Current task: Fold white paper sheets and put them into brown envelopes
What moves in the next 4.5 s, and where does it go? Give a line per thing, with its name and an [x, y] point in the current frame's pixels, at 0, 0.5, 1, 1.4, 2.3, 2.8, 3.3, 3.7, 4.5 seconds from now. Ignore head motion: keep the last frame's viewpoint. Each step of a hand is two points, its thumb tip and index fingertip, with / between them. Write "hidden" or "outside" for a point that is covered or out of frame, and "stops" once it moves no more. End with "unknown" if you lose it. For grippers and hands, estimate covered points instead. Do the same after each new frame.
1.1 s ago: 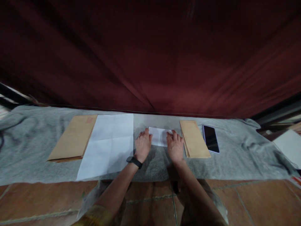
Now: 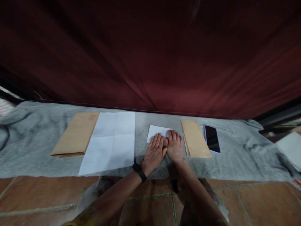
folded white paper: [159, 134] [160, 136] [161, 136] [161, 134] [160, 136] [162, 136] [161, 135] [161, 134] [160, 127]
left hand: [166, 148]/[163, 138] [162, 154]/[156, 139] [157, 150]/[156, 139] [157, 140]/[157, 132] [158, 139]/[154, 129] [157, 139]/[154, 129] [154, 146]/[157, 138] [151, 142]/[158, 140] [156, 136]/[155, 134]
right hand: [166, 139]/[169, 132] [169, 140]/[171, 132] [158, 139]/[159, 131] [161, 140]/[162, 131] [165, 142]/[168, 132] [158, 148]/[159, 137] [160, 147]/[161, 136] [163, 143]/[162, 136] [165, 137]/[164, 135]

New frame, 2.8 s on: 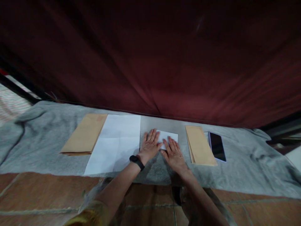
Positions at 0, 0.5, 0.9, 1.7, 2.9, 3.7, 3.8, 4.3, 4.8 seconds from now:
folded white paper: [166, 140] [166, 139] [166, 138] [166, 131] [165, 138] [164, 141] stops
left hand: [161, 143]/[159, 133] [159, 150]/[161, 142] [157, 146]/[163, 144] [162, 140]/[161, 138] [159, 144]/[154, 143] [152, 146]/[152, 139] [152, 146]/[152, 140] [169, 163]/[167, 146] [164, 163]/[160, 146]
right hand: [163, 152]/[164, 141] [164, 151]/[166, 141] [168, 148]/[167, 140] [171, 141]/[169, 139] [175, 142]/[175, 140] [161, 155]/[162, 143] [163, 155]/[164, 144] [167, 154]/[166, 143] [170, 150]/[172, 140]

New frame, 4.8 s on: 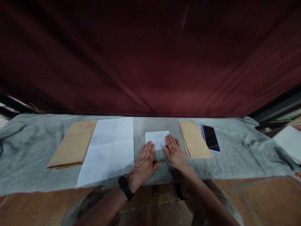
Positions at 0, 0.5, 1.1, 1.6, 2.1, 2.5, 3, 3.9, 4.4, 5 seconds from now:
folded white paper: [158, 140] [158, 139] [158, 140] [158, 141] [157, 141] [158, 141] [158, 141] [158, 138] [155, 130] [164, 145]
left hand: [160, 163]/[155, 146] [156, 145]/[156, 135] [158, 146]/[154, 135] [154, 149]/[153, 138] [166, 163]/[163, 148] [166, 165]/[162, 149] [165, 167]/[159, 149] [157, 151]/[156, 141] [154, 135]/[157, 135] [151, 141]/[150, 139]
right hand: [165, 148]/[166, 138] [166, 148]/[166, 138] [165, 142]/[166, 133] [167, 143]/[168, 134] [163, 145]/[162, 136] [160, 150]/[159, 140] [165, 151]/[167, 139] [170, 140]/[170, 134] [169, 136]/[168, 133] [173, 144]/[172, 143]

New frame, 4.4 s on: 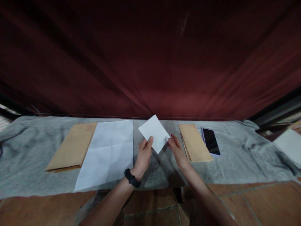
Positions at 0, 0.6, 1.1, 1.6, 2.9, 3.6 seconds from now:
folded white paper: [154, 133] [163, 148] [162, 151] [163, 152] [166, 154] [163, 154]
left hand: [153, 138]/[157, 138] [151, 144]/[150, 142] [151, 152]/[152, 145] [150, 152]/[151, 148] [157, 165]/[157, 152] [159, 158]/[154, 146]
right hand: [169, 139]/[168, 136] [173, 148]/[172, 146] [171, 150]/[169, 149] unknown

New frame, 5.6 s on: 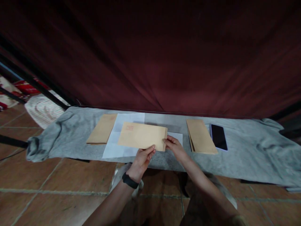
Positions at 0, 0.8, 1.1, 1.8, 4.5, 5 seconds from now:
brown envelope: [143, 136] [152, 137] [147, 144] [146, 147] [146, 146] [139, 136]
left hand: [156, 145]/[152, 143] [159, 156]/[156, 157] [156, 161]/[155, 136] [150, 158]/[157, 137] [141, 153]/[157, 136] [135, 144]/[143, 124]
right hand: [162, 140]/[160, 139] [163, 141]/[161, 141] [163, 148]/[160, 146] unknown

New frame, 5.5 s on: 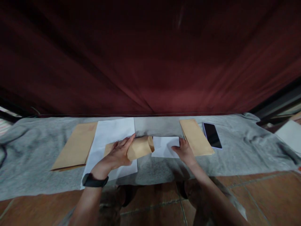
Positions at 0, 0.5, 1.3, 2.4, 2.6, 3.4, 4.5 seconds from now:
brown envelope: [130, 150] [129, 150] [131, 149] [138, 149] [138, 149] [140, 148] [159, 128]
left hand: [128, 161]/[134, 135] [127, 161]/[133, 136] [129, 160]/[137, 136] [137, 159]/[144, 137] [139, 159]/[145, 137] [138, 158]/[147, 137] [162, 146]/[159, 143]
right hand: [174, 147]/[176, 143] [178, 149]/[177, 145] [173, 150]/[170, 146] [166, 148]/[165, 149] [163, 149]/[161, 150] [161, 149]/[162, 144] [170, 141]/[171, 144]

